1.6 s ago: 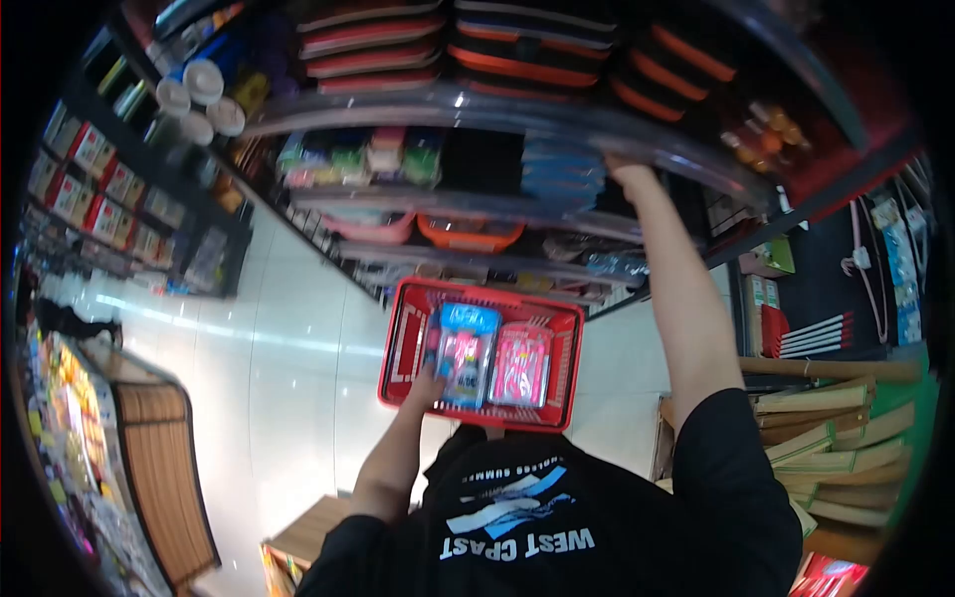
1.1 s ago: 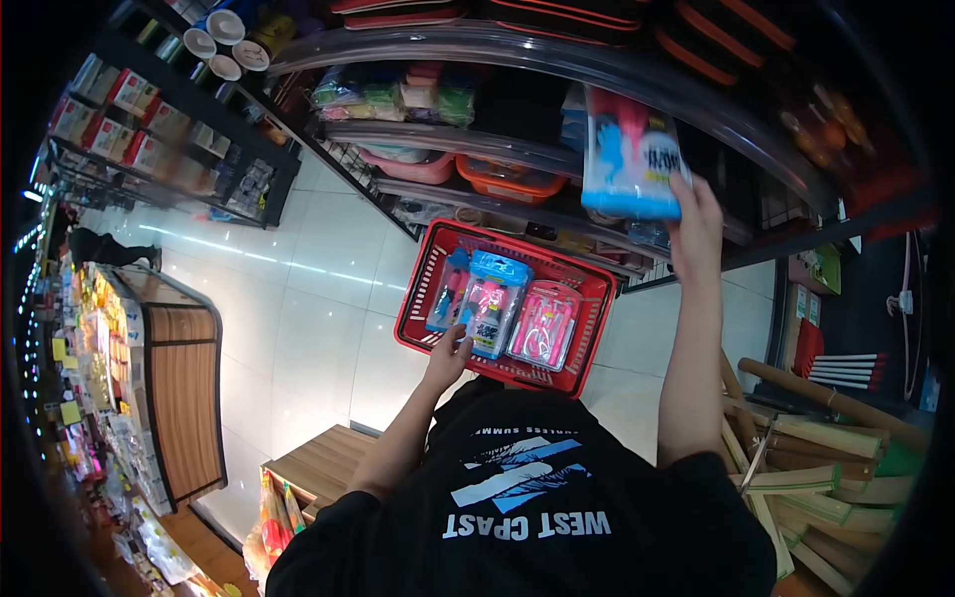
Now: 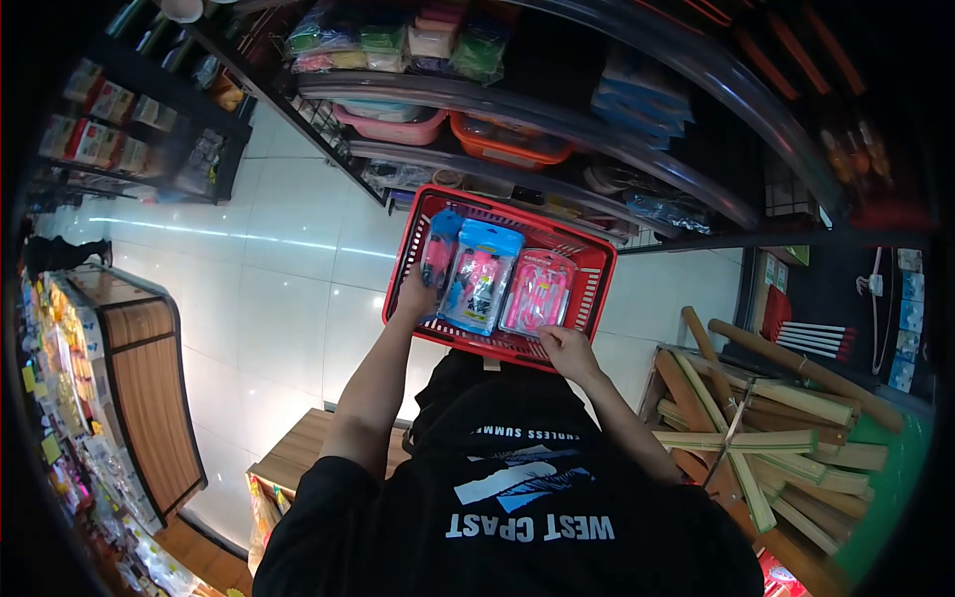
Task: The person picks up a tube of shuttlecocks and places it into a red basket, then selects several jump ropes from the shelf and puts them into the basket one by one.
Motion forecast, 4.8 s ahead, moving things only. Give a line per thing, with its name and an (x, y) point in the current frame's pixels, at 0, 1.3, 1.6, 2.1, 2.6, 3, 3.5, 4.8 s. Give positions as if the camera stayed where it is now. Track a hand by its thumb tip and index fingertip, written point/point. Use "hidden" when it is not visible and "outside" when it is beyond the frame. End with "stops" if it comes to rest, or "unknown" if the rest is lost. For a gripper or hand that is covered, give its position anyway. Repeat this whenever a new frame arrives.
pink jump rope in blue-edged bag: (480, 278) (476, 284) (474, 289) (467, 315) hidden hidden hidden hidden
pink jump rope in blue-edged bag: (645, 82) (635, 91) (661, 97) (522, 288) (496, 303) (475, 279) stops
left hand: (431, 287)/(420, 265) (467, 342)/(454, 316) (471, 349)/(460, 319) (481, 356)/(482, 339) (485, 345)/(474, 320) (457, 314)/(448, 285) (460, 316)/(455, 283) (439, 323)/(430, 294)
right hand: (542, 335)/(542, 328) (663, 81)/(681, 76) (701, 113)/(701, 116) (567, 328)/(563, 318) (520, 341)/(526, 334) (491, 320)/(500, 317) (478, 331)/(496, 330) (666, 102)/(677, 104)

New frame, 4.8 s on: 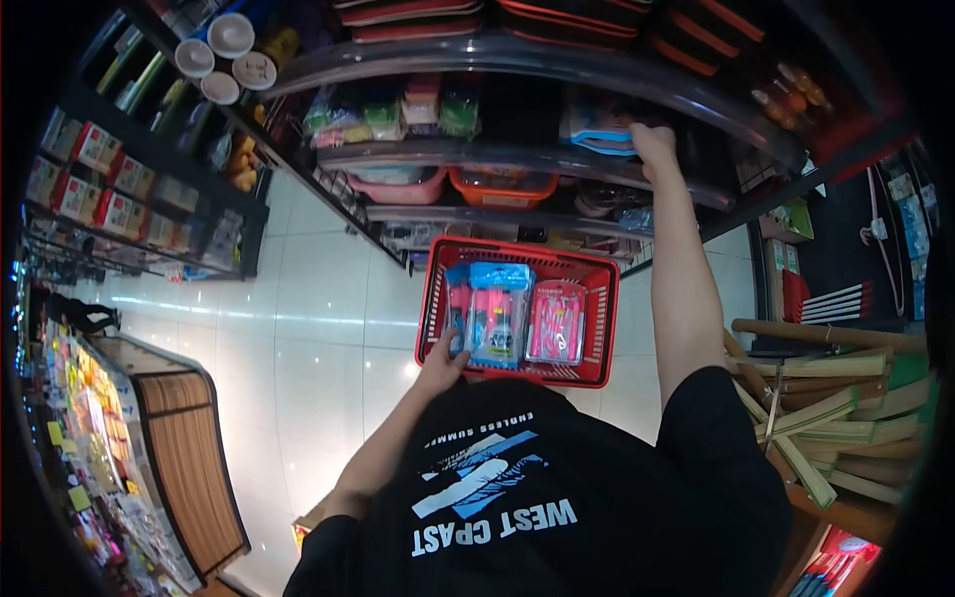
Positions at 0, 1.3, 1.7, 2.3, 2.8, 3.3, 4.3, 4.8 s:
pink jump rope in blue-edged bag: (603, 125) (497, 314) (489, 312) (473, 309) (473, 309) hidden hidden hidden
pink jump rope in blue-edged bag: hidden (597, 127) (597, 127) (600, 123) (529, 268) (481, 310) (464, 307) (464, 307)
left hand: (467, 355)/(455, 332) (481, 351)/(466, 319) (474, 352)/(458, 322) (481, 368)/(475, 337) (461, 330)/(459, 321) (463, 340)/(450, 316) (460, 378)/(452, 352) (459, 393)/(450, 365)
right hand: (621, 118)/(633, 117) (509, 352)/(522, 342) (613, 186)/(616, 183) (618, 136)/(633, 143) (565, 303)/(568, 291) (494, 339)/(513, 324) (563, 345)/(581, 341) (554, 343)/(571, 343)

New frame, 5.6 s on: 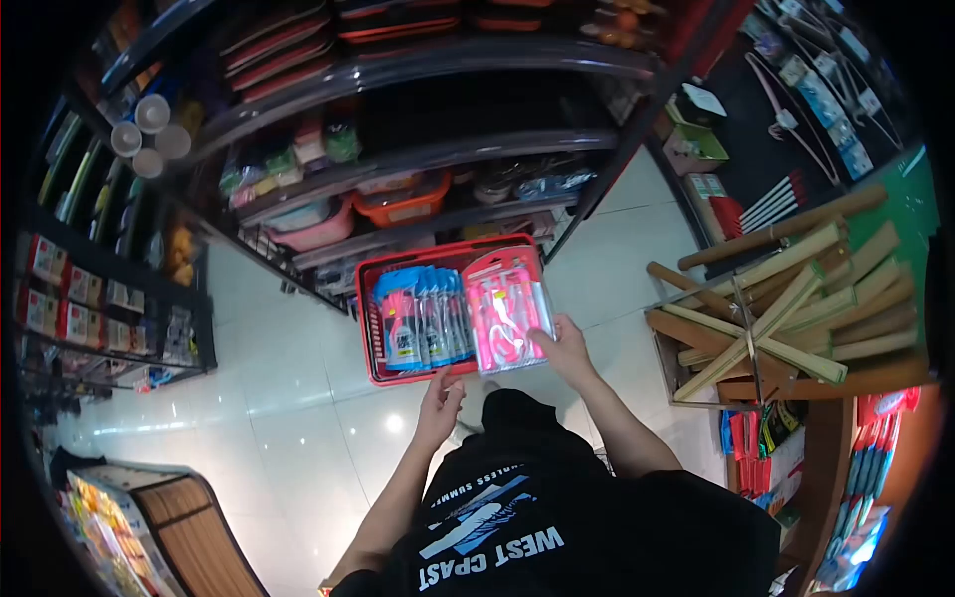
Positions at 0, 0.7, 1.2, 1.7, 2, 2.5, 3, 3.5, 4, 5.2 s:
pink jump rope in blister pack: (507, 309) (631, 196) (612, 115) (593, 101) (582, 112) (581, 115) (567, 107) stops
green beaded jump rope: hidden (494, 316) (494, 316) (494, 316) (494, 316) (494, 316) (494, 316) (492, 312) (499, 310) (581, 111)
left hand: (462, 390)/(450, 369) (572, 259)/(549, 239) (571, 138)/(553, 127) (562, 97)/(549, 92) (558, 111)/(541, 106) (560, 124)/(546, 106) (503, 281)/(485, 275) (500, 336)/(473, 331) (507, 330)/(503, 335) (586, 107)/(571, 107)
right hand: (533, 333)/(538, 325) (627, 233)/(616, 219) (640, 273)/(632, 269) (627, 239)/(620, 236) (625, 248)/(618, 245) (614, 243)/(607, 244) (599, 263)/(592, 263) (583, 305)/(578, 305) (588, 289)/(584, 289) (594, 114)/(598, 108)

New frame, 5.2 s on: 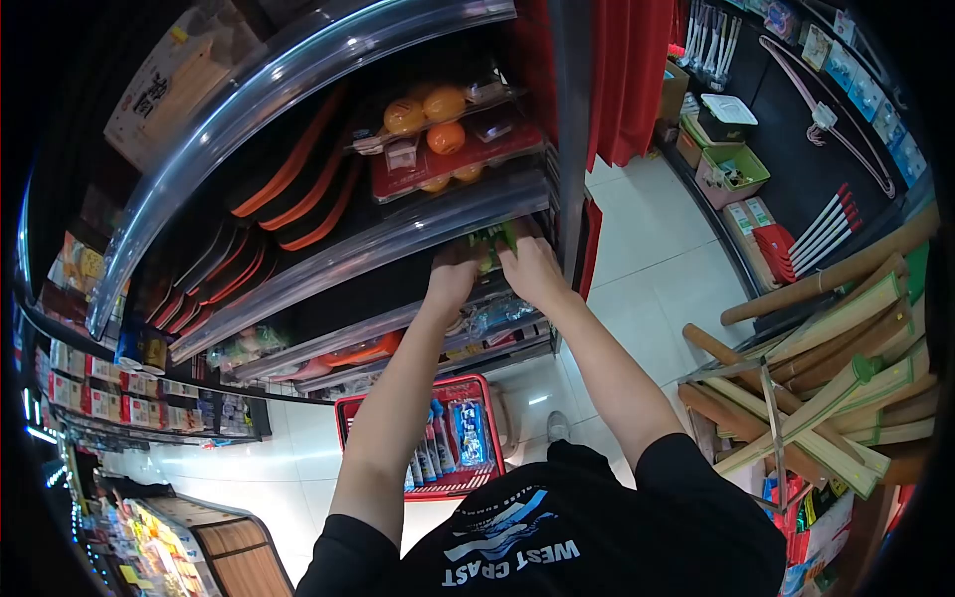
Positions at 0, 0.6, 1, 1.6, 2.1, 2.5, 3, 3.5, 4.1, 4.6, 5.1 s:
green beaded jump rope: (494, 243) (488, 247) (496, 223) stops
navy and white beaded jump rope: (469, 433) (469, 433) (469, 433) (471, 429) (476, 430) (452, 443) (439, 393) (488, 262) (485, 246) (491, 240) (486, 225)
left hand: (485, 250)/(478, 244) (477, 244)/(467, 231) (423, 379)/(413, 365) (477, 456)/(456, 447) (479, 452)/(461, 448) (456, 464)/(454, 455) (436, 433)/(434, 415) (468, 264)/(466, 257) (475, 216)/(456, 202) (439, 357)/(431, 345) (472, 456)/(460, 451)
right hand: (502, 251)/(516, 232) (508, 251)/(505, 221) (504, 272)/(500, 259) (514, 433)/(512, 426) (520, 432)/(521, 427) (488, 441)/(492, 430) (467, 431)/(463, 388) (503, 262)/(518, 233) (496, 233)/(500, 210) (482, 242)/(488, 220) (490, 396)/(489, 387)

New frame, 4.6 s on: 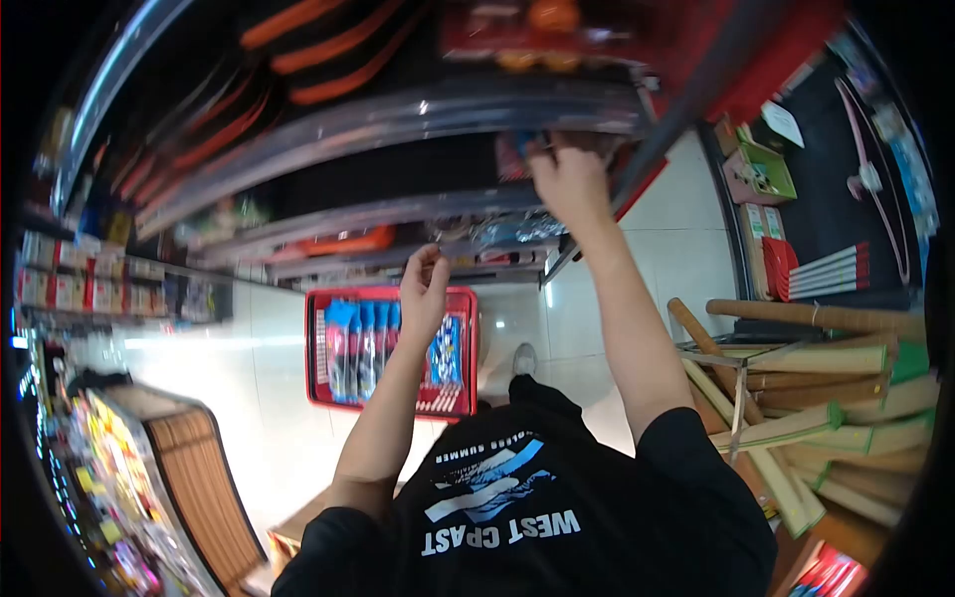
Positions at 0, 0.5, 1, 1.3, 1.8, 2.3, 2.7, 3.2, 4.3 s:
navy and white beaded jump rope: (445, 349) (439, 346) (450, 346) (450, 352) (429, 345) (510, 198) (529, 155) (525, 154) (544, 131)
left hand: (443, 262)/(435, 247) (442, 376)/(429, 367) (447, 369)/(431, 360) (448, 372)/(440, 368) (431, 389)/(428, 372) (489, 236)/(487, 223) (533, 124)/(517, 101) (520, 119)/(502, 101) (449, 368)/(434, 362)
right hand: (534, 146)/(546, 125) (490, 319)/(489, 308) (505, 369)/(506, 364) (503, 362)/(502, 358) (451, 383)/(455, 343) (533, 239)/(559, 188) (554, 132)/(574, 112) (553, 123)/(558, 109) (496, 373)/(494, 368)

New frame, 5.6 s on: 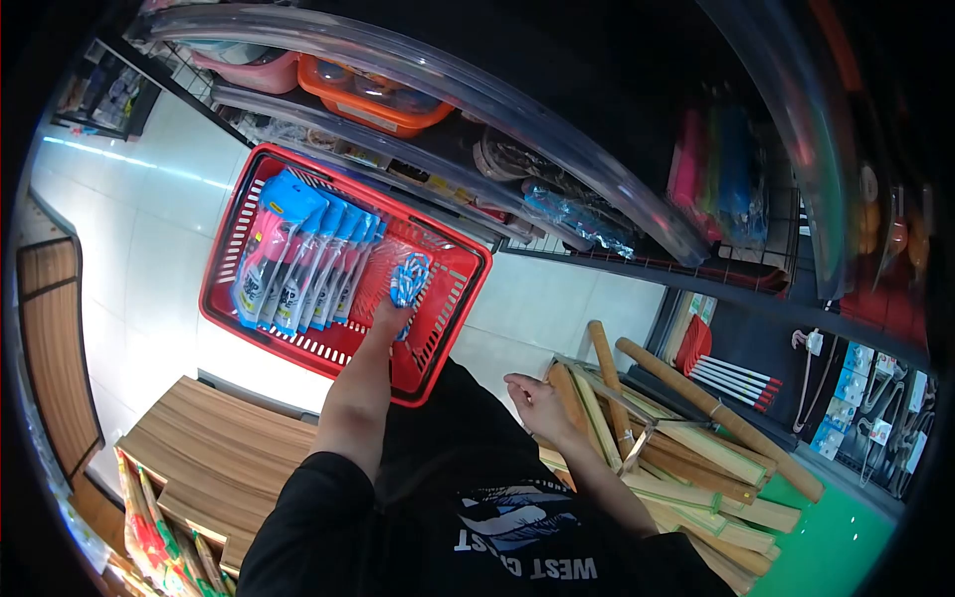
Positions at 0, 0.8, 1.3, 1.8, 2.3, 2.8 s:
light blue and white beaded jump rope: (406, 287) (514, 332) (784, 331) (790, 282) (779, 253) (757, 230)
left hand: (410, 312)/(399, 303) (501, 362)/(501, 326) (730, 302)/(719, 277) (772, 214)/(740, 189) (771, 177)/(753, 139) (729, 168)/(746, 134)
right hand: (513, 387)/(508, 380) (506, 386)/(514, 328) (730, 338)/(725, 303) (781, 243)/(763, 233) (786, 210)/(792, 198) (773, 201)/(777, 190)

